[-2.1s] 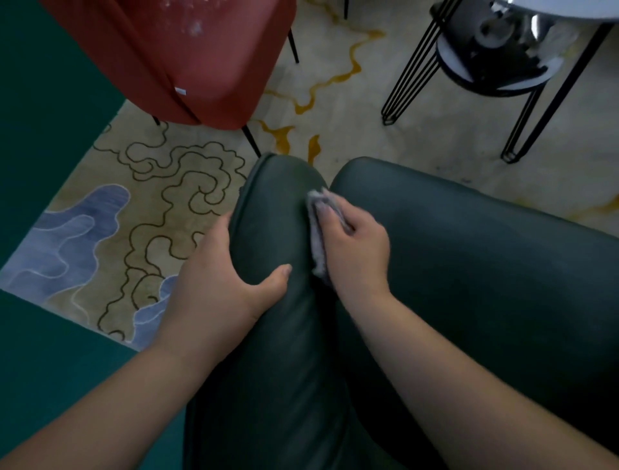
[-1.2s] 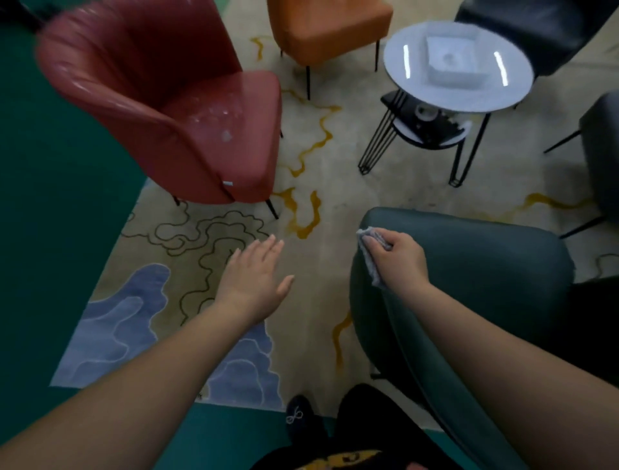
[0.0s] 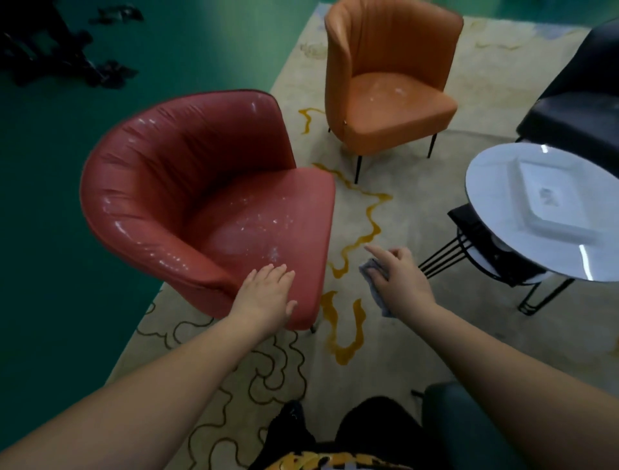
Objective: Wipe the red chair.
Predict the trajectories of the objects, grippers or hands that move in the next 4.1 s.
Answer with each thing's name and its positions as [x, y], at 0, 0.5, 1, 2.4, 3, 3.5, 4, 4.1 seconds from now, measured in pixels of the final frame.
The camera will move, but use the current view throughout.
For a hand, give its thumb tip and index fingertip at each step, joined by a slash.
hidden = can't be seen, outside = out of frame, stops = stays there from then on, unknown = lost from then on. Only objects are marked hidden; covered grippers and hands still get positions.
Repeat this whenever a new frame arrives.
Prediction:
small gray cloth: [376, 285] [372, 193] [332, 155] [277, 258] [256, 248] [260, 251] [236, 247] [228, 240]
left hand: [297, 297]/[293, 264] [302, 221]/[293, 203] [290, 217]/[269, 208] [296, 280]/[274, 293] [282, 267]/[261, 276] [275, 258]/[250, 267] [266, 255]/[241, 268] [263, 256]/[237, 269]
right hand: [369, 264]/[367, 245] [357, 188]/[362, 186] [321, 157]/[322, 152] [276, 261]/[265, 261] [257, 244]/[248, 247] [261, 248]/[255, 251] [236, 244]/[233, 246] [228, 240]/[224, 243]

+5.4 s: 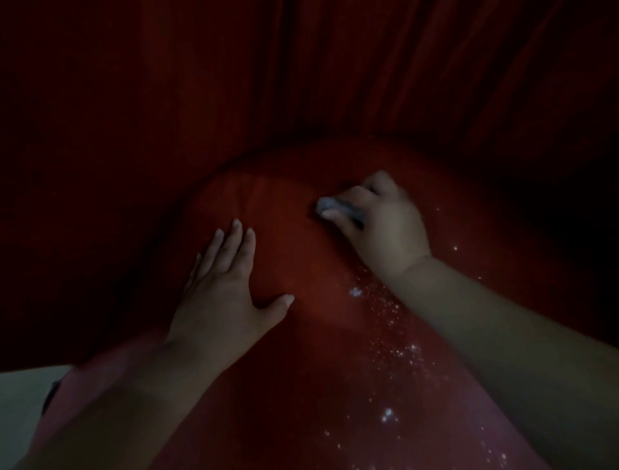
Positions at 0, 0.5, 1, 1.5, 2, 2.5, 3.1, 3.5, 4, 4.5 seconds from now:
small gray cloth: [339, 208] [401, 214] [336, 283] [397, 276] [375, 352] [394, 384] [353, 443] [350, 462] outside outside
left hand: [294, 292]/[247, 216] [298, 293]/[256, 219] [314, 323]/[284, 246] [309, 356]/[282, 274] [303, 385]/[277, 299] [285, 430]/[271, 329] outside/[268, 362] outside/[240, 385] outside/[190, 405] outside/[204, 398]
right hand: [325, 209]/[338, 200] [380, 205]/[392, 204] [322, 284]/[340, 277] [390, 261]/[405, 266] [363, 345]/[378, 348] [394, 366]/[405, 371] [353, 420]/[365, 428] [350, 438]/[363, 443] outside outside

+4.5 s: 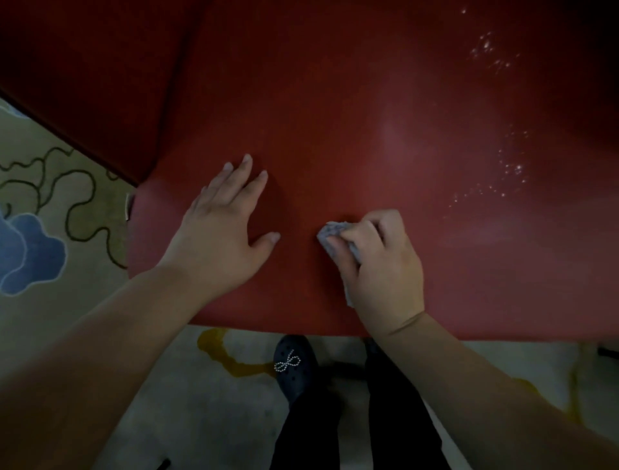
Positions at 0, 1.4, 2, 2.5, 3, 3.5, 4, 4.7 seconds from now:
small gray cloth: [340, 244] [480, 125] [521, 31] [466, 17] outside [444, 8] [410, 53] [423, 90]
left hand: [278, 234]/[264, 166] [392, 139]/[362, 80] [393, 94]/[355, 36] [370, 139]/[350, 16] [371, 137]/[349, 16] [370, 134]/[346, 15] [367, 121]/[327, 33] [383, 147]/[346, 69]
right hand: [335, 232]/[346, 237] [472, 103]/[478, 110] outside/[538, 3] [457, 7]/[465, 7] outside outside [408, 13]/[417, 17] [416, 88]/[433, 85]

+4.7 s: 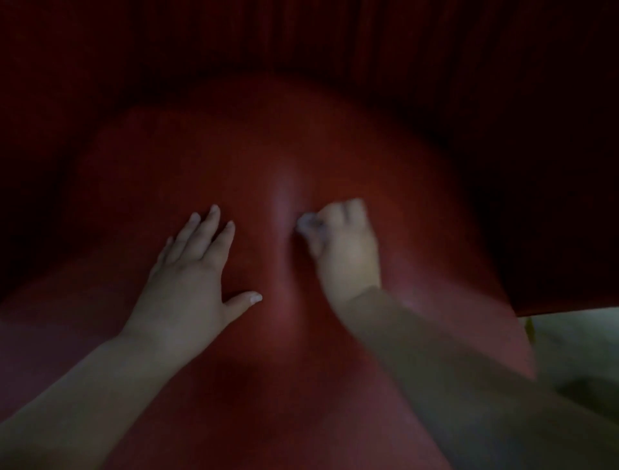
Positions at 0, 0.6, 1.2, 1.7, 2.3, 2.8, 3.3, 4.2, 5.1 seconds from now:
small gray cloth: [311, 228] [412, 193] [447, 183] [457, 191] [458, 208] [402, 130] [318, 81] [259, 243] hidden
left hand: [265, 291]/[232, 211] [333, 283]/[311, 208] [359, 259]/[339, 196] [372, 267]/[348, 209] [358, 264]/[347, 205] [272, 199]/[249, 148] [213, 199]/[186, 145] [204, 245]/[179, 192] unknown
right hand: [305, 226]/[321, 223] [416, 207]/[419, 174] [441, 199]/[445, 177] [458, 201]/[463, 183] [462, 212]/[467, 200] [405, 131]/[416, 115] [310, 72]/[319, 66] [271, 246]/[266, 222] unknown

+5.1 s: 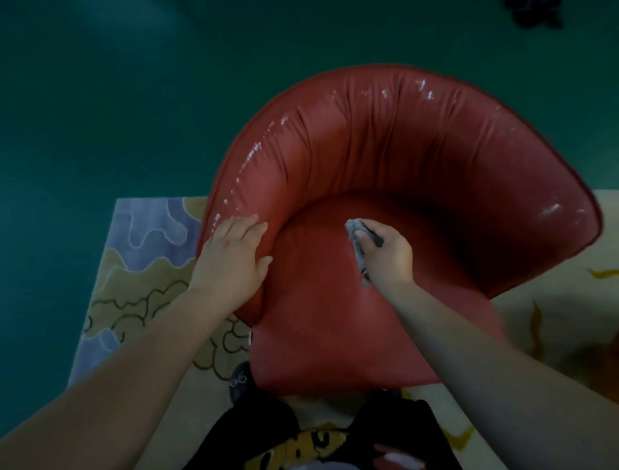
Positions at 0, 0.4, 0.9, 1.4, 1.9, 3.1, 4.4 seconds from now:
small gray cloth: [361, 242] [312, 239] [284, 223] [221, 215] [238, 216] [251, 149] [272, 129]
left hand: [268, 256]/[262, 220] [218, 221]/[219, 184] [209, 198]/[220, 166] [208, 198]/[231, 174] [210, 195]/[229, 175] [230, 171]/[243, 126] [258, 127]/[283, 102]
right hand: [360, 230]/[355, 219] [318, 222]/[316, 208] [290, 206]/[290, 194] [227, 207]/[243, 198] [236, 214]/[253, 206] [249, 160]/[256, 144] [271, 120]/[278, 126]

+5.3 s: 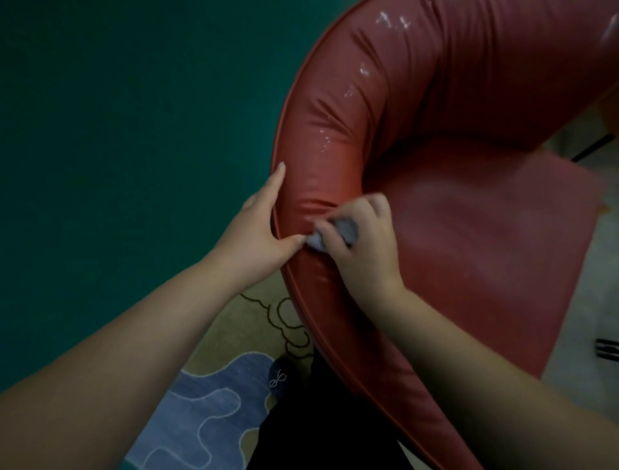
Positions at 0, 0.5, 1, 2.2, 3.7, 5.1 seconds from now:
small gray cloth: [334, 235] [318, 206] [325, 170] [371, 47] outside outside
left hand: [307, 236]/[278, 156] [310, 243]/[284, 150] [307, 204]/[290, 112] [322, 111]/[338, 28] [380, 21]/outside outside
right hand: [319, 223]/[332, 219] [308, 195]/[324, 193] [320, 158]/[331, 160] [371, 38]/[383, 36] outside outside

